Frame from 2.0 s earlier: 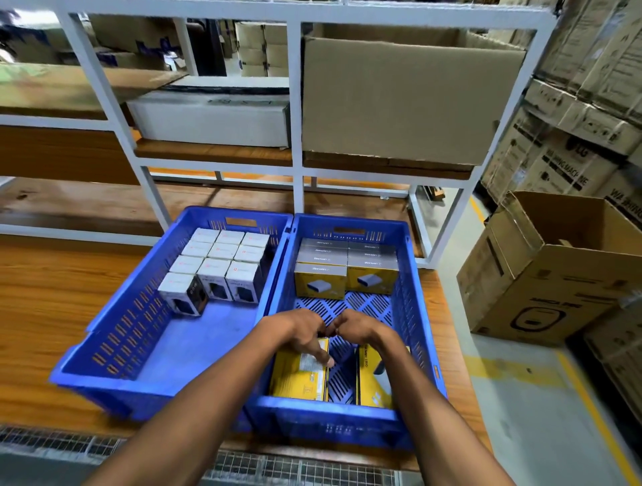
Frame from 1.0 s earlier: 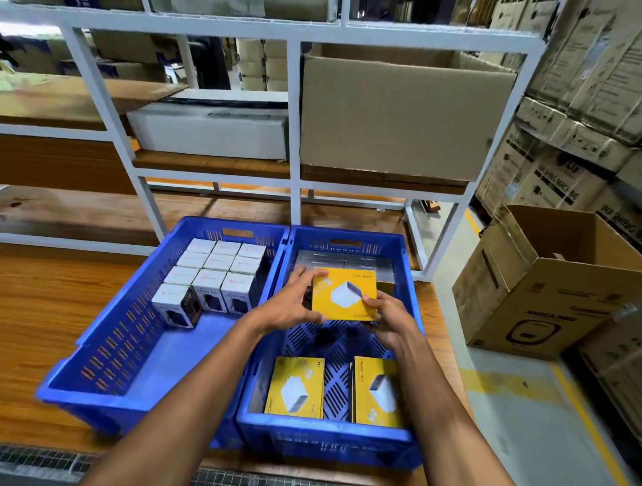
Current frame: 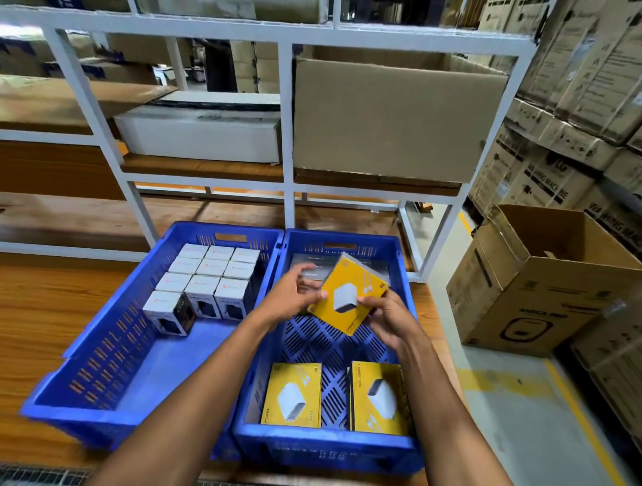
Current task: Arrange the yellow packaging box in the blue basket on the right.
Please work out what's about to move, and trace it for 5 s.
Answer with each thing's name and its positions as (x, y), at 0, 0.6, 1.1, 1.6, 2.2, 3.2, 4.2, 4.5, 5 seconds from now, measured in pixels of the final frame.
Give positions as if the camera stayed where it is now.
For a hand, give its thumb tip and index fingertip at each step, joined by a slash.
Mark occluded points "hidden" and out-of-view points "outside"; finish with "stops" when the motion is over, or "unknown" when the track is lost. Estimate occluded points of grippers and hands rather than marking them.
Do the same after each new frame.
yellow packaging box: (347, 294) (361, 305) (374, 284) (377, 288) (371, 287) (369, 295) stops
yellow packaging box: (379, 398) (379, 398) (379, 398) (379, 398) (379, 398) (379, 398) (379, 398) (380, 395) (359, 344)
left hand: (327, 295)/(318, 270) (338, 304)/(345, 287) (354, 284)/(359, 270) (345, 303)/(356, 288) (337, 313)/(333, 307) (362, 351)/(349, 354) (372, 374)/(365, 363) (376, 373)/(367, 358) (341, 308)/(342, 314)
right hand: (354, 305)/(355, 289) (375, 321)/(379, 315) (383, 279)/(370, 287) (381, 294)/(369, 298) (380, 292)/(374, 303) (356, 310)/(353, 313) (361, 322)/(364, 337) (366, 318)/(368, 335) (361, 301)/(369, 297)

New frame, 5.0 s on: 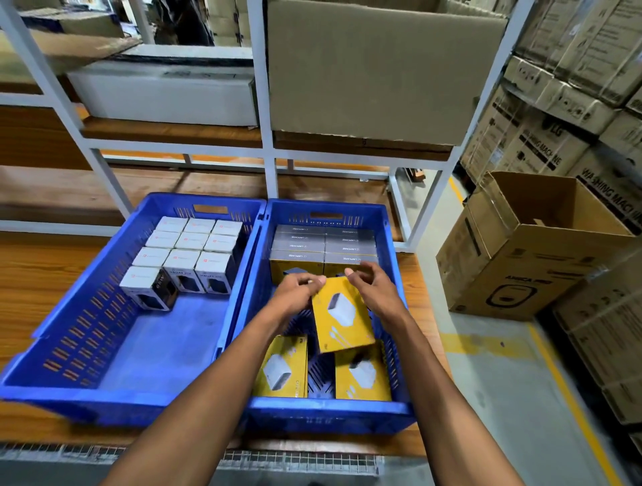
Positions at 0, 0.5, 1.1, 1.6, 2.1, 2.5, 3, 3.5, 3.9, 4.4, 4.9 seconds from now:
yellow packaging box: (342, 314) (330, 277) (326, 280) (303, 274) (296, 272) stops
yellow packaging box: (361, 375) (361, 375) (361, 375) (361, 375) (361, 375) (361, 375) (361, 375) (362, 369) (338, 312) (328, 284) (336, 283)
left hand: (325, 278)/(326, 284) (295, 257)/(305, 266) (298, 279)/(297, 265) (291, 287)/(266, 271) (299, 295)/(296, 286) (296, 301)/(299, 289) (344, 352)/(337, 337) (355, 350)/(343, 335) (308, 292)/(309, 286) (295, 276)/(296, 268) (318, 294)/(312, 277)
right hand: (345, 271)/(355, 266) (360, 287)/(358, 267) (343, 293)/(352, 268) (325, 287)/(329, 268) (323, 297)/(322, 271) (330, 303)/(318, 294) (353, 313)/(350, 317) (350, 311)/(353, 325) (365, 263)/(354, 279) (349, 291)/(357, 270) (366, 297)/(354, 266)

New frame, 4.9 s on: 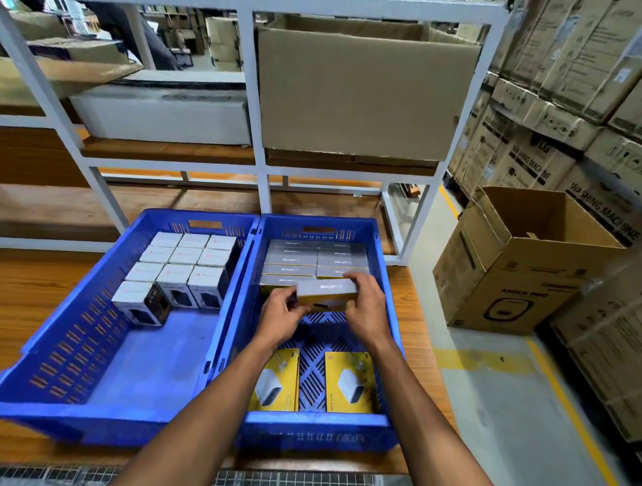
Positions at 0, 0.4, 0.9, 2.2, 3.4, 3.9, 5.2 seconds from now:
yellow packaging box: (327, 295) (330, 295) (332, 290) (340, 292) (344, 284) (347, 289) (347, 289)
yellow packaging box: (275, 382) (275, 382) (275, 382) (275, 382) (275, 382) (275, 382) (304, 308)
left hand: (311, 306)/(306, 290) (314, 308)/(313, 285) (314, 298)/(310, 276) (306, 325)/(308, 305) (289, 319)/(298, 299) (287, 328)/(290, 332) (282, 294)/(281, 279)
right hand: (359, 309)/(347, 278) (356, 309)/(354, 292) (366, 314)/(359, 291) (354, 319)/(351, 307) (344, 330)/(344, 302) (304, 351)/(313, 351) (326, 313)/(322, 313)

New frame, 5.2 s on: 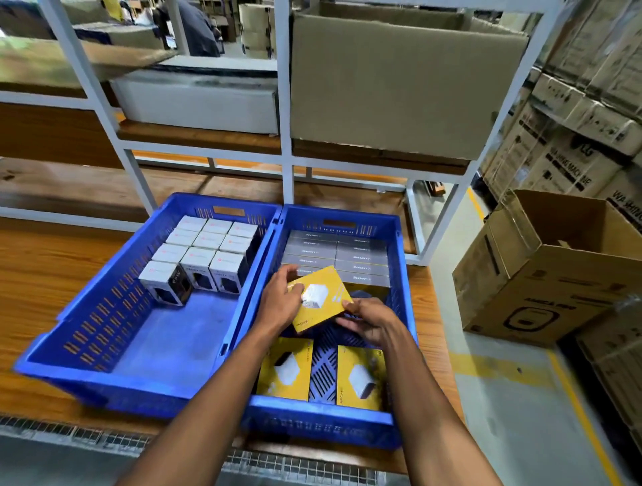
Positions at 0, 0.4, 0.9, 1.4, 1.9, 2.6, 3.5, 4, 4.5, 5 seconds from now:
yellow packaging box: (319, 299) (327, 292) (329, 286) (328, 296) (329, 315) (298, 291) (295, 285) stops
yellow packaging box: (286, 369) (286, 369) (286, 369) (286, 369) (286, 369) (286, 369) (288, 371) (311, 338) (331, 310) (339, 308)
left hand: (298, 284)/(299, 268) (303, 295)/(309, 278) (304, 290)/(308, 273) (306, 294)/(312, 264) (314, 310)/(310, 311) (309, 330)/(305, 296) (314, 368)/(306, 336) (331, 308)/(315, 305) (309, 277)/(312, 277) (323, 312)/(326, 291)
right hand: (341, 306)/(337, 305) (356, 285)/(350, 278) (348, 289)/(343, 271) (340, 299)/(347, 280) (339, 326)/(349, 304) (335, 312)/(334, 298) (343, 330)/(338, 330) (355, 296)/(344, 297) (358, 305)/(353, 288) (355, 314)/(354, 293)

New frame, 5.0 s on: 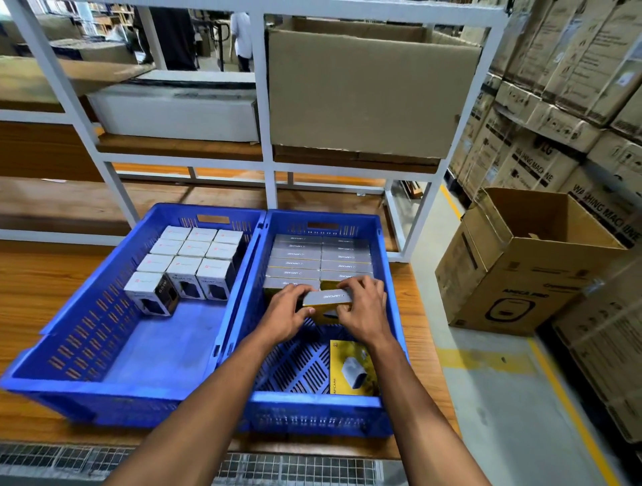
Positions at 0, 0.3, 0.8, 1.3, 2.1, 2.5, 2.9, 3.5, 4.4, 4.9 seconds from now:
yellow packaging box: (327, 305) (329, 296) (332, 290) (329, 280) (345, 291) stops
yellow packaging box: (352, 369) (352, 369) (352, 369) (352, 369) (352, 369) (352, 369) (352, 369) (350, 367) (328, 344) (319, 321)
left hand: (312, 311)/(314, 291) (311, 303)/(317, 283) (317, 294)/(323, 275) (316, 285)/(320, 266) (327, 317)/(325, 313) (329, 323)/(340, 294) (323, 325)/(333, 297) (343, 345)/(338, 334) (335, 321)/(335, 302) (303, 332)/(308, 300)
right hand: (342, 310)/(340, 291) (347, 308)/(346, 290) (346, 299)/(351, 285) (353, 294)/(349, 270) (363, 304)/(356, 298) (350, 323)/(357, 306) (358, 308)/(360, 290) (358, 317)/(359, 309) (333, 321)/(330, 311) (345, 328)/(332, 310)

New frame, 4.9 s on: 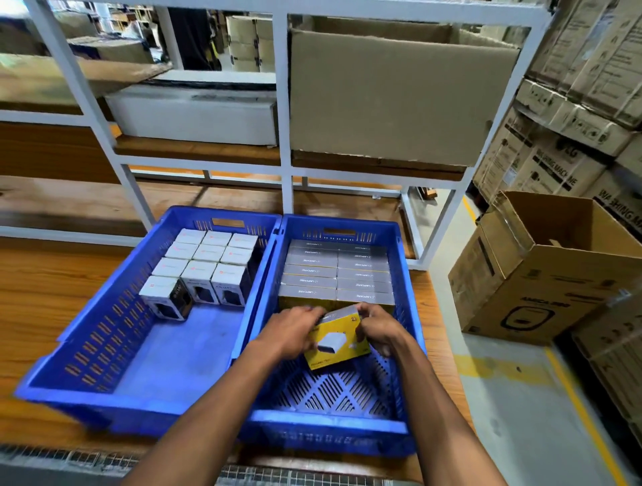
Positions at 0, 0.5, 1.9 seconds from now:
yellow packaging box: (336, 338) (312, 324) (309, 316)
left hand: (318, 346)/(323, 313) (291, 323)/(301, 307) (315, 323)/(312, 318)
right hand: (362, 343)/(348, 323) (342, 335)/(337, 324) (343, 323)/(341, 321)

